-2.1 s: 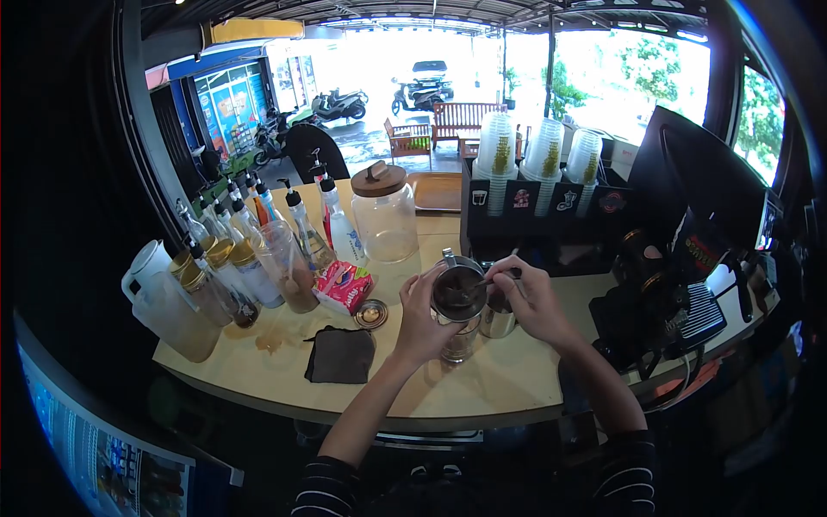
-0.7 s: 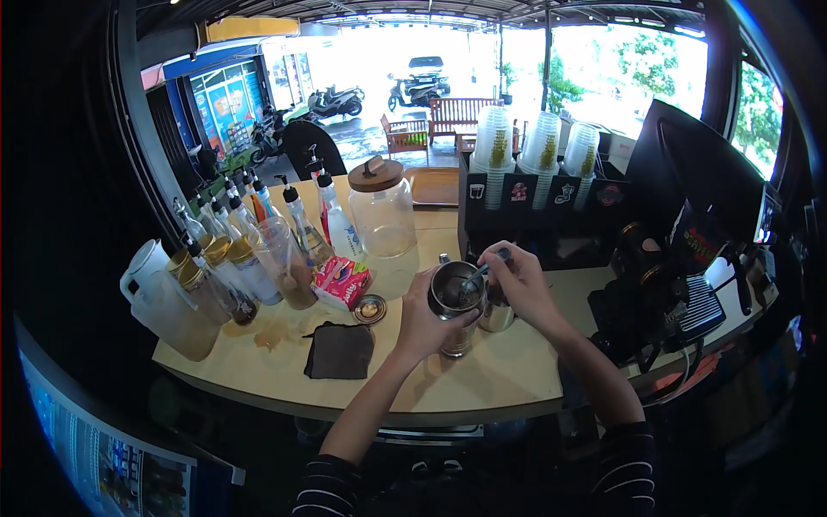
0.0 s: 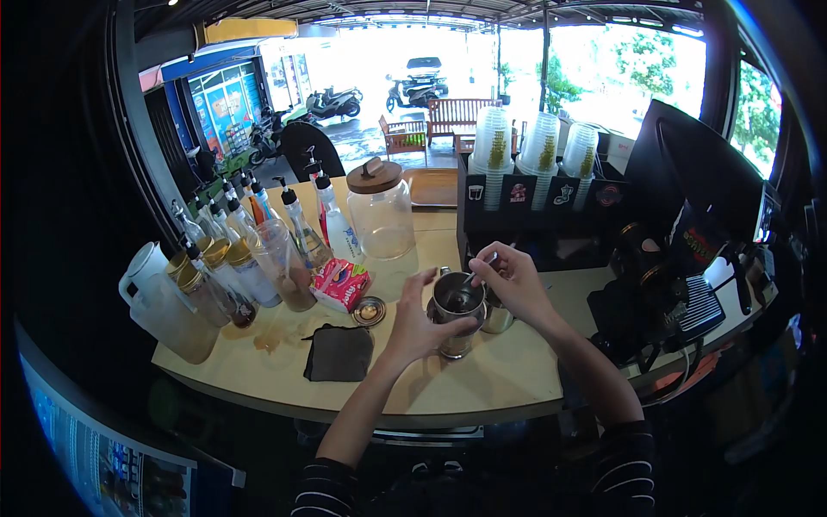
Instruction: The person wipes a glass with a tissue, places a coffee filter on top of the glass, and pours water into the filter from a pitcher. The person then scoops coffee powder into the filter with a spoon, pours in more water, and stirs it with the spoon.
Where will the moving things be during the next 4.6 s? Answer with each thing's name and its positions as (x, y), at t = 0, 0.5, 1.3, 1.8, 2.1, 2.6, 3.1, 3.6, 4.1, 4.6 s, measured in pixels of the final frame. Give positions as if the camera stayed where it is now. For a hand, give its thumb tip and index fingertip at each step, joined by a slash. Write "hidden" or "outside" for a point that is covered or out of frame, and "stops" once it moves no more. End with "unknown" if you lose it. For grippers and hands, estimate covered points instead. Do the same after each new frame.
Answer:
metal spoon: (477, 274) (476, 262) (426, 281) (426, 281) (425, 282) (426, 280) (422, 280) (413, 273) stops
small stainless steel pitcher: (498, 314) (498, 314) (518, 295) (509, 254) (491, 248) (479, 249) (478, 248) (480, 246) (471, 244) (478, 244)
left hand: (469, 316)/(436, 272) (460, 283)/(451, 279) (416, 278)/(418, 276) (418, 275)/(419, 274) (418, 276)/(420, 275) (420, 277)/(420, 276) (416, 276)/(416, 276) (406, 269)/(406, 267) stops
right hand: (471, 263)/(474, 269) (501, 263)/(496, 259) (543, 279)/(542, 291) (526, 230)/(537, 236) (506, 225)/(523, 228) (495, 230)/(512, 227) (495, 233)/(514, 229) (496, 230)/(516, 225) (487, 226)/(508, 221) (497, 223)/(516, 220)

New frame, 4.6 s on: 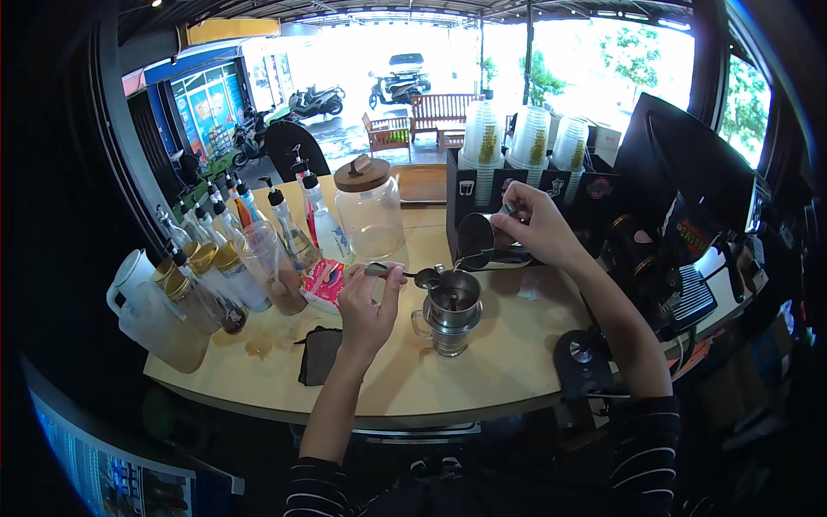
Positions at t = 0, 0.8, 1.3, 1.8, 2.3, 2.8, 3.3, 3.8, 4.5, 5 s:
metal spoon: (406, 274) (428, 279) (418, 273) (426, 278) (437, 285) (479, 288) (470, 289) stops
small stainless steel pitcher: (486, 243) (485, 252) (504, 259) (505, 302) (491, 318) stops
left hand: (398, 270)/(396, 268) (423, 276)/(422, 274) (411, 273)/(410, 268) (419, 281)/(420, 275) (436, 290)/(437, 283) (468, 318)/(431, 275) (470, 324)/(439, 283) stops
right hand: (493, 219)/(512, 215) (489, 226)/(512, 220) (510, 234)/(529, 231) (519, 281)/(529, 284) (519, 285)/(526, 272) (483, 293)/(481, 287) (473, 291)/(471, 286) stops

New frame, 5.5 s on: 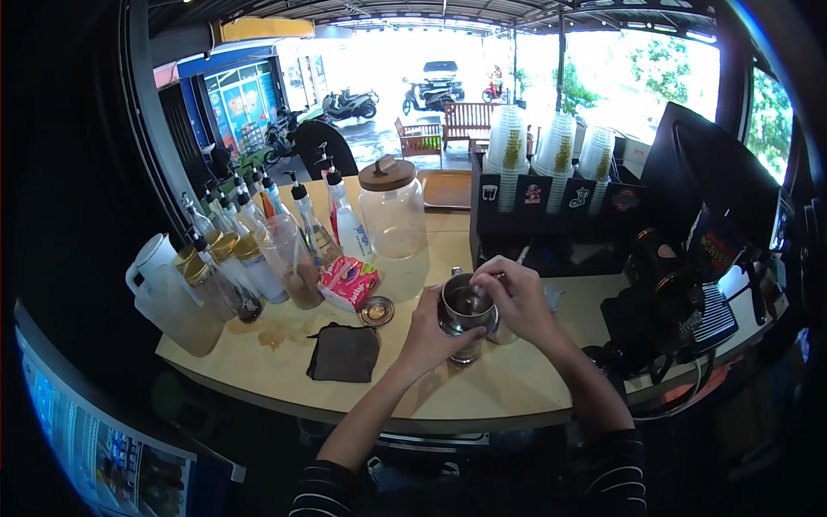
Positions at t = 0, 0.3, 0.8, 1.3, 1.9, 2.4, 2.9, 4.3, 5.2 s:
left hand: (485, 332)/(456, 288) (489, 326)/(460, 282) (489, 327)/(459, 279) (491, 323)/(463, 273) (481, 323)/(465, 266) (475, 321)/(464, 262) (477, 326)/(468, 264) (473, 330)/(466, 264) (470, 323)/(466, 257)
right hand: (476, 283)/(478, 283) (495, 272)/(490, 279) (505, 276)/(499, 281) (504, 276)/(497, 282) (514, 263)/(501, 269) (505, 256)/(495, 262) (485, 255)/(479, 265) (465, 269)/(475, 281) (486, 243)/(481, 261)

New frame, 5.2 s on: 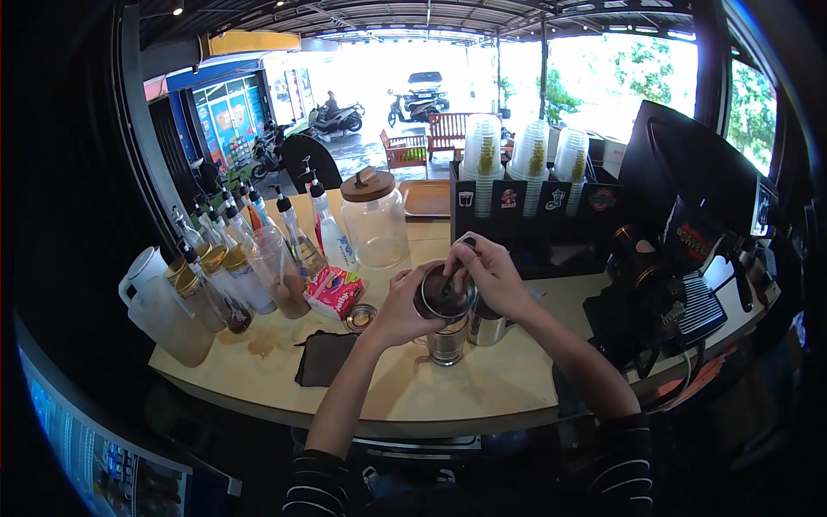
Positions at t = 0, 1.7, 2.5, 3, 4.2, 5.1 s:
metal coffee drip filter: (447, 292) (438, 288) (443, 296) (446, 301) (416, 313) (403, 292)
metal spoon: (456, 268) (493, 251) (492, 265) (493, 273) (471, 290) (450, 332)
clear glass mug: (446, 341) (446, 341) (446, 341) (446, 341) (446, 341) (410, 331)
left hand: (447, 324)/(441, 260) (447, 318)/(426, 263) (457, 320)/(426, 277) (464, 324)/(428, 281) (383, 334)/(385, 321) (415, 340)/(377, 300)
right hand: (457, 245)/(453, 263) (536, 223)/(519, 234) (528, 237)/(512, 248) (526, 252)/(509, 262) (493, 291)/(480, 296) (447, 362)/(444, 351)

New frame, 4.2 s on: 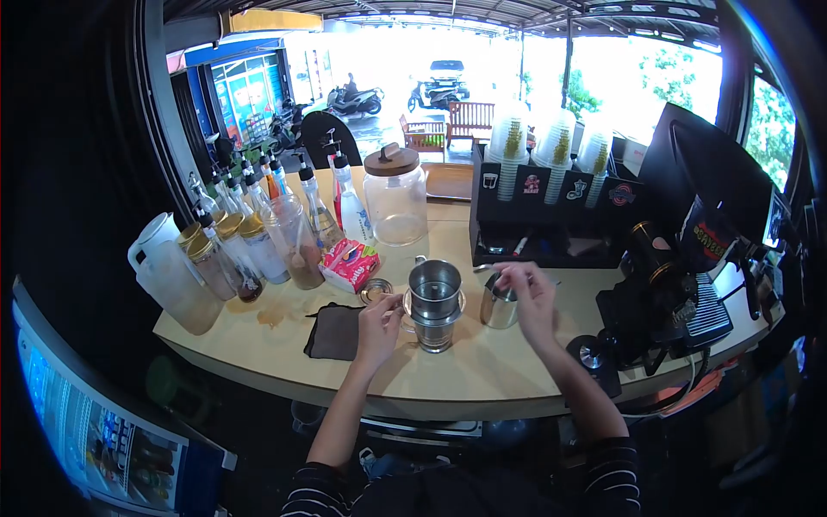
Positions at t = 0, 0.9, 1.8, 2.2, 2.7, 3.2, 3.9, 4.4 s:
metal coffee drip filter: (434, 288) (423, 266) stops
metal spoon: (492, 268) (466, 312) stops
large translucent plastic jug: (178, 290) (178, 290) (178, 290) (178, 290) (179, 290) (171, 290) (275, 292) (325, 298)
dark folded cloth: (335, 332) (335, 332) (335, 332) (335, 332) (335, 332) (327, 334) (284, 348) (284, 348)
clear glass mug: (434, 331) (426, 308) stops
left hand: (400, 307)/(403, 295) (431, 316)/(395, 274) (282, 329)/(264, 306) (137, 289)/(134, 282) (137, 284)/(147, 298) (127, 294)/(139, 308) (194, 283)/(211, 303) (253, 289)/(268, 307)
right hand: (516, 269)/(502, 274) (461, 342)/(458, 330) (330, 370)/(324, 360) (226, 347)/(222, 334) (254, 353)/(250, 338) (306, 346)/(315, 322) (368, 355)/(369, 340) (479, 332)/(484, 319)

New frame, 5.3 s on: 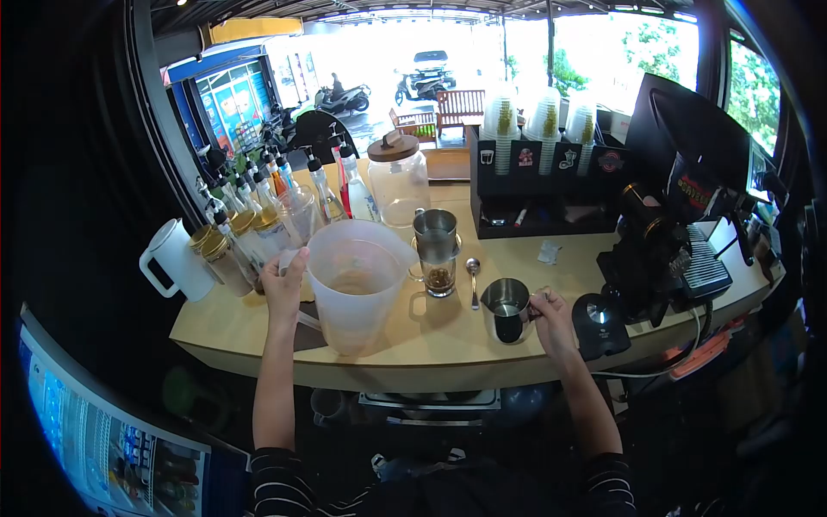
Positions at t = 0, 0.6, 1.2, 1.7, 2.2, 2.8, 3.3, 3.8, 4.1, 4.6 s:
small stainless steel pitcher: (507, 310) (475, 331) (467, 325) (468, 326) (468, 326) (469, 327) (468, 327) (477, 320) (508, 287) (497, 283)
large translucent plastic jug: (357, 284) (386, 295) (382, 296) (383, 295) (383, 296) (382, 298) (382, 300) (383, 296) (364, 286) (280, 282)
left hand: (301, 247)/(301, 263) (366, 257)/(344, 269) (383, 262)/(353, 271) (386, 264)/(352, 271) (387, 266)/(353, 272) (383, 268)/(351, 275) (384, 269)/(350, 276) (348, 253)/(334, 271) (292, 247)/(296, 272) (206, 268)/(217, 295)
right hand: (534, 296)/(540, 304) (500, 316)/(505, 321) (492, 310)/(495, 315) (494, 310)/(499, 317) (494, 312)/(499, 319) (495, 311)/(499, 318) (495, 312)/(498, 317) (503, 305)/(508, 312) (534, 278)/(542, 288) (527, 273)/(541, 266)

